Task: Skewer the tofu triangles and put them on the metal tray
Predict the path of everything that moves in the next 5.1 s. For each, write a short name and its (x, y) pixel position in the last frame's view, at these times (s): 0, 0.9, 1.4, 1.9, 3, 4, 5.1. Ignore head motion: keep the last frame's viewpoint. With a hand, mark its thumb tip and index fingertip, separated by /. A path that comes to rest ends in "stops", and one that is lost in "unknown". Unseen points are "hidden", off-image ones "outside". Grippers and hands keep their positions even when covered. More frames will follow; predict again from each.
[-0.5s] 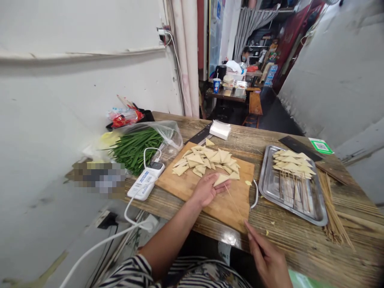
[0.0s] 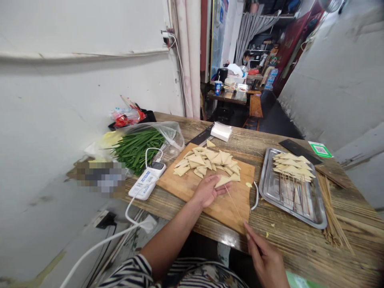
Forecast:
bamboo skewer: (236, 207) (235, 207) (233, 209) (230, 204) (228, 201) (237, 205) (231, 206)
tofu triangle: (223, 182) (224, 182) (225, 183) (226, 182) (226, 182) (236, 197) (237, 217)
tofu triangle: hidden hidden hidden hidden hidden (202, 171) (217, 183)
left hand: (221, 177)/(224, 177) (222, 177)/(225, 178) (224, 178)/(227, 181) (224, 179)/(227, 181) (224, 179)/(228, 181) (211, 178)/(207, 174) (220, 180)/(219, 174)
right hand: (248, 240)/(243, 223) (246, 239)/(241, 223) (239, 232)/(235, 218) (235, 226)/(230, 214) (231, 220)/(226, 208) (237, 208)/(230, 206) (242, 230)/(232, 228)

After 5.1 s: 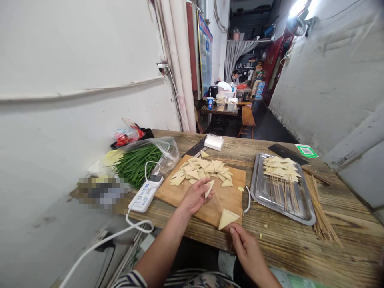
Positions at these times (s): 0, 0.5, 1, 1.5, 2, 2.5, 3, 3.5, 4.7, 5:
left hand: (210, 185)/(210, 180) (209, 186)/(209, 184) (202, 177)/(212, 179) (207, 179)/(215, 179) (208, 181)/(213, 179) (207, 181)/(214, 179) (212, 185)/(213, 180) stops
right hand: (232, 229)/(224, 229) (233, 231)/(225, 230) (232, 233)/(224, 233) (229, 234)/(222, 234) (229, 234)/(222, 232) (228, 233)/(221, 232) (232, 232)/(224, 229) (232, 236)/(225, 232) (233, 239)/(226, 235) (233, 240)/(225, 236)

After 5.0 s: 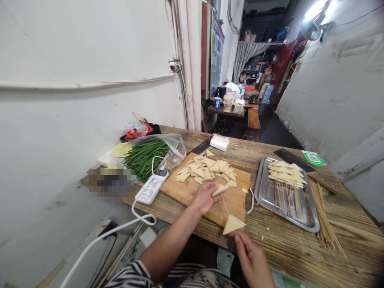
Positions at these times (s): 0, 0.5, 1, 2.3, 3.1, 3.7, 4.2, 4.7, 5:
bamboo skewer: (227, 210) (227, 211) (228, 210) (238, 210) (235, 211) (239, 213) (239, 213) (231, 216) (229, 215)
tofu triangle: (233, 224) (233, 225) (232, 223) (240, 217) (237, 218) (240, 219) (241, 220) (234, 223) (233, 223)
tofu triangle: (220, 190) (220, 190) (224, 194) (237, 204) (234, 206) (237, 207) (237, 207) (229, 211) (228, 211)
tofu triangle: hidden hidden hidden hidden (206, 183) (214, 192) (210, 190) (219, 188) (218, 189)
left hand: (219, 185)/(219, 185) (220, 185)/(219, 185) (224, 189)/(223, 189) (218, 186)/(219, 182) (208, 185)/(207, 176) (213, 187)/(216, 182) (213, 195)/(212, 189) (219, 185)/(221, 188) (219, 186)/(221, 188)
right hand: (236, 238)/(228, 234) (236, 238)/(228, 235) (236, 236)/(228, 232) (243, 231)/(236, 224) (240, 230)/(233, 227) (243, 232)/(235, 226) (243, 233)/(236, 227) (237, 235)/(230, 232) (236, 234)/(228, 231)

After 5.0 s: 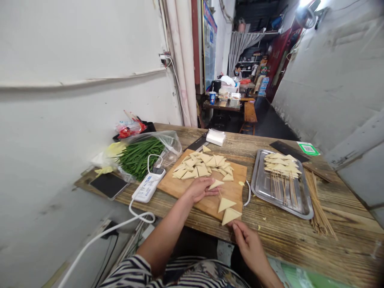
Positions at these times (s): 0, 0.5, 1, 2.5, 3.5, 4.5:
bamboo skewer: (227, 208) (227, 208) (227, 208) (226, 205) (225, 202) (279, 186)
tofu triangle: (230, 215) (230, 215) (230, 215) (229, 212) (228, 209) (280, 191)
tofu triangle: (225, 204) (225, 204) (225, 204) (225, 201) (224, 198) (277, 181)
tofu triangle: (215, 183) (216, 184) (217, 185) (220, 187) (221, 187) (275, 171)
left hand: (216, 180)/(218, 182) (216, 180)/(218, 183) (217, 181)/(218, 184) (221, 184)/(223, 187) (222, 184)/(224, 187) (218, 187)/(217, 181)
right hand: (234, 225)/(226, 223) (234, 226)/(226, 224) (234, 226)/(227, 223) (233, 223)/(226, 222) (231, 219)/(223, 218) (283, 200)/(278, 204)

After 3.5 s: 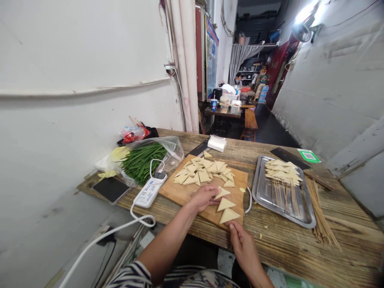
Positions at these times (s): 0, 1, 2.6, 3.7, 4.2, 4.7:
bamboo skewer: (226, 209) (279, 193) hidden hidden hidden hidden
tofu triangle: (229, 215) (281, 198) hidden hidden hidden hidden
tofu triangle: (225, 204) (278, 188) hidden hidden hidden hidden
tofu triangle: (222, 193) (275, 178) hidden hidden hidden hidden
left hand: (223, 190)/(225, 193) (219, 193)/(218, 187) (220, 196)/(218, 193) (220, 197)/(220, 195) (235, 204)/(235, 200) (282, 183)/(272, 184)
right hand: (232, 226)/(224, 225) (284, 207)/(279, 212) (319, 201)/(325, 201) unknown

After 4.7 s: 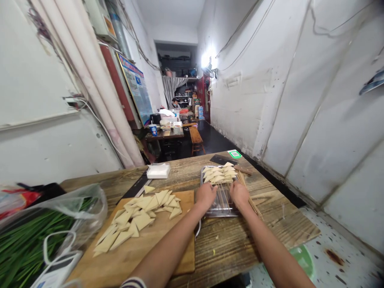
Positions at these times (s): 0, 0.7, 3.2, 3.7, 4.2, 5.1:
bamboo skewer: hidden hidden hidden hidden outside (195, 247)
left hand: (217, 186)/(213, 190) (225, 189)/(218, 191) unknown

